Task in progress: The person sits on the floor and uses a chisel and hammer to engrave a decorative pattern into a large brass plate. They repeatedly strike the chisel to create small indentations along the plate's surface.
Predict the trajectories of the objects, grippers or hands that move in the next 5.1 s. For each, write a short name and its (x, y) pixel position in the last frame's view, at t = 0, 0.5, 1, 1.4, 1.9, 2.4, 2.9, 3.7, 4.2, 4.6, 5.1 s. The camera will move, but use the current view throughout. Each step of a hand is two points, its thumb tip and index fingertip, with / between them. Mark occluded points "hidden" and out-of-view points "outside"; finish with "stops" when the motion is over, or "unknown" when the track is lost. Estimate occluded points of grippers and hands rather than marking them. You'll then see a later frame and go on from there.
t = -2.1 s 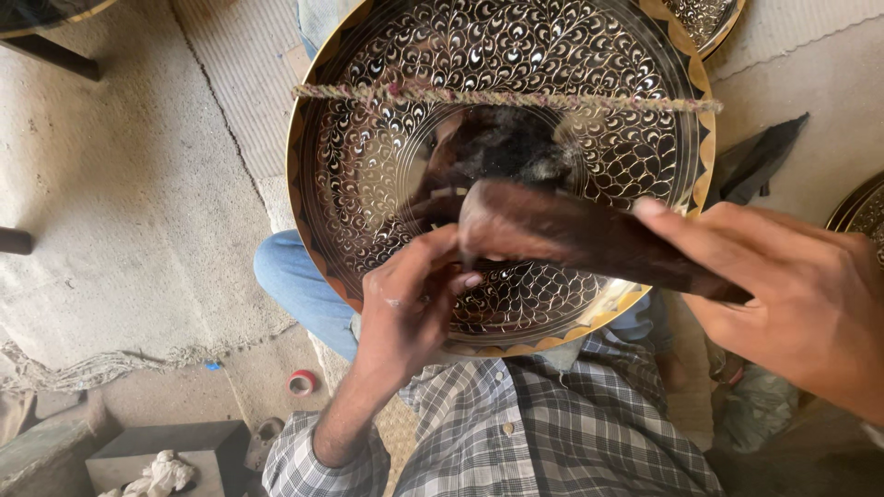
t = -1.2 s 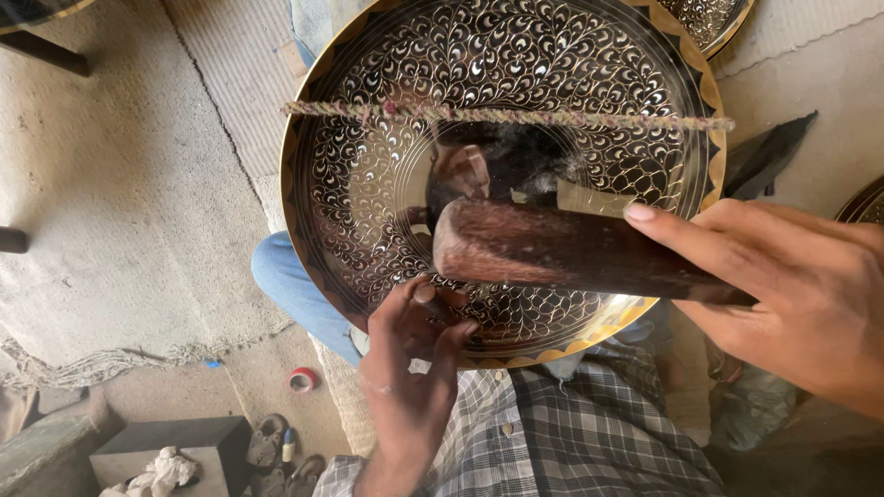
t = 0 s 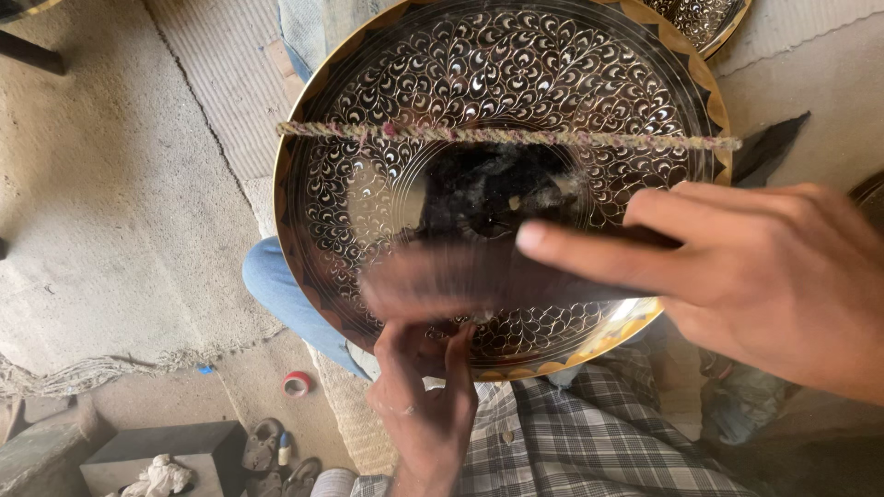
dark wooden mallet: (518, 273) (520, 269) (523, 279) (531, 284) (521, 252) (560, 231) (604, 259) (577, 224) (578, 257) (582, 258) (567, 253)
small metal chisel: hidden hidden hidden hidden (425, 313) (437, 289) (457, 281) (456, 277) (457, 291) stops
left hand: (460, 331)/(412, 304) (460, 330)/(410, 300) (458, 330)/(415, 302) (457, 331)/(422, 306) (455, 330)/(409, 298) (463, 318)/(436, 273) (474, 309)/(440, 262) (472, 310)/(443, 263) (474, 310)/(443, 266) (473, 311)/(443, 265) (467, 313)/(438, 268)
right hand: (659, 275)/(540, 242) (644, 274)/(537, 234) (662, 268)/(538, 237) (657, 268)/(533, 238) (630, 278)/(549, 210) (693, 293)/(647, 190) (687, 307)/(656, 222) (673, 290)/(605, 210) (678, 292)/(605, 214) (672, 291)/(608, 216) (687, 282)/(601, 237)

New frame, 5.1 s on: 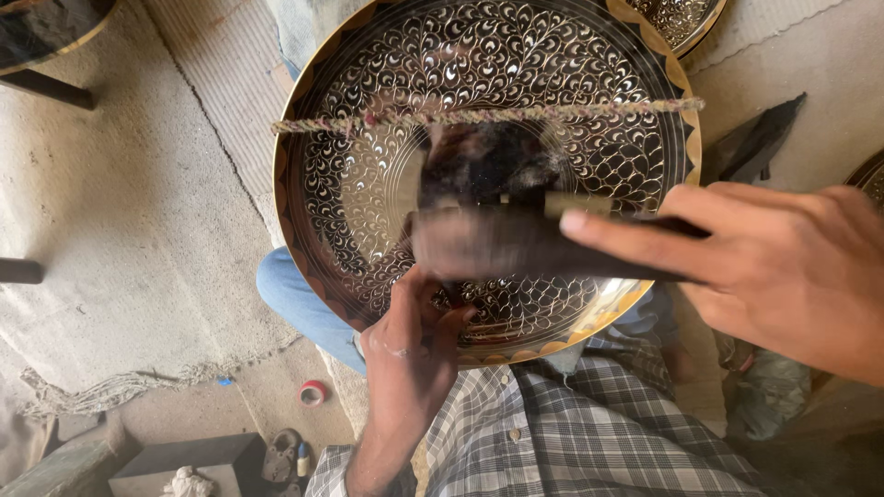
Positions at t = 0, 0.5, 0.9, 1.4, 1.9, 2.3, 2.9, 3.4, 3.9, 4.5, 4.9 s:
dark wooden mallet: (555, 246) (567, 236) (608, 257) (598, 250) (602, 252) (602, 251) (605, 239) (600, 232) (766, 258) (785, 278) (590, 243)
small metal chisel: (447, 290) (438, 269) (472, 279) (472, 275) (474, 272) (473, 272) (475, 273) (467, 269) (456, 255) (470, 263) (473, 261)
left hand: (462, 308)/(431, 265) (462, 296)/(431, 248) (477, 308)/(467, 250) (475, 302)/(466, 246) (472, 300)/(470, 248) (465, 302)/(471, 256) (468, 299)/(475, 254) (468, 298)/(460, 252) (465, 284)/(460, 236) (474, 288)/(467, 247) (472, 288)/(471, 246)
right hand: (677, 269)/(585, 227) (667, 282)/(598, 207) (686, 300)/(666, 217) (681, 304)/(628, 228) (683, 301)/(629, 220) (680, 296)/(625, 217) (675, 290)/(629, 219) (666, 286)/(634, 195) (655, 284)/(697, 255) (669, 315)/(747, 271) (653, 316)/(623, 248)

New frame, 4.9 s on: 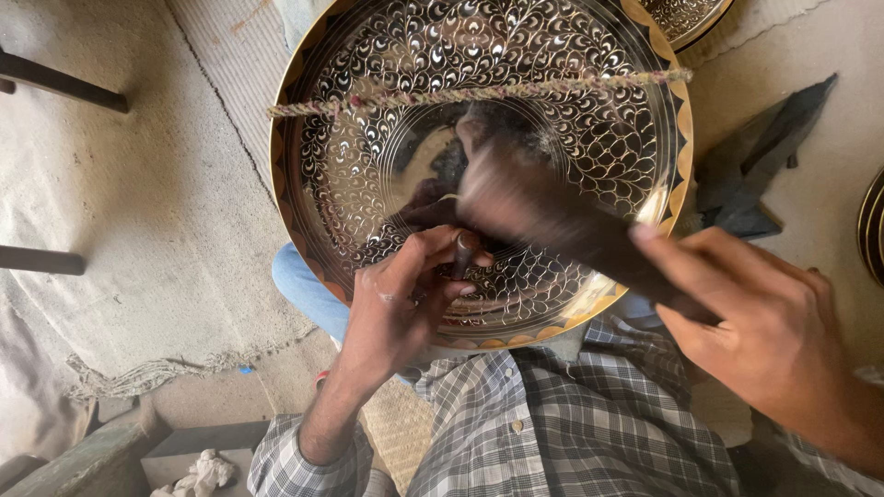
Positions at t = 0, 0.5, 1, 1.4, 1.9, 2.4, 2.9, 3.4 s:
dark wooden mallet: (587, 235) (589, 249) (604, 222) (593, 232) (599, 244) (618, 198) (621, 265) (612, 256)
right hand: (657, 310)/(619, 239) (667, 306)/(641, 224) (678, 300)/(634, 237) (679, 295)/(621, 226) (689, 295)/(656, 216) (677, 293)/(649, 233) (679, 313)/(686, 240) (664, 330)/(666, 238)

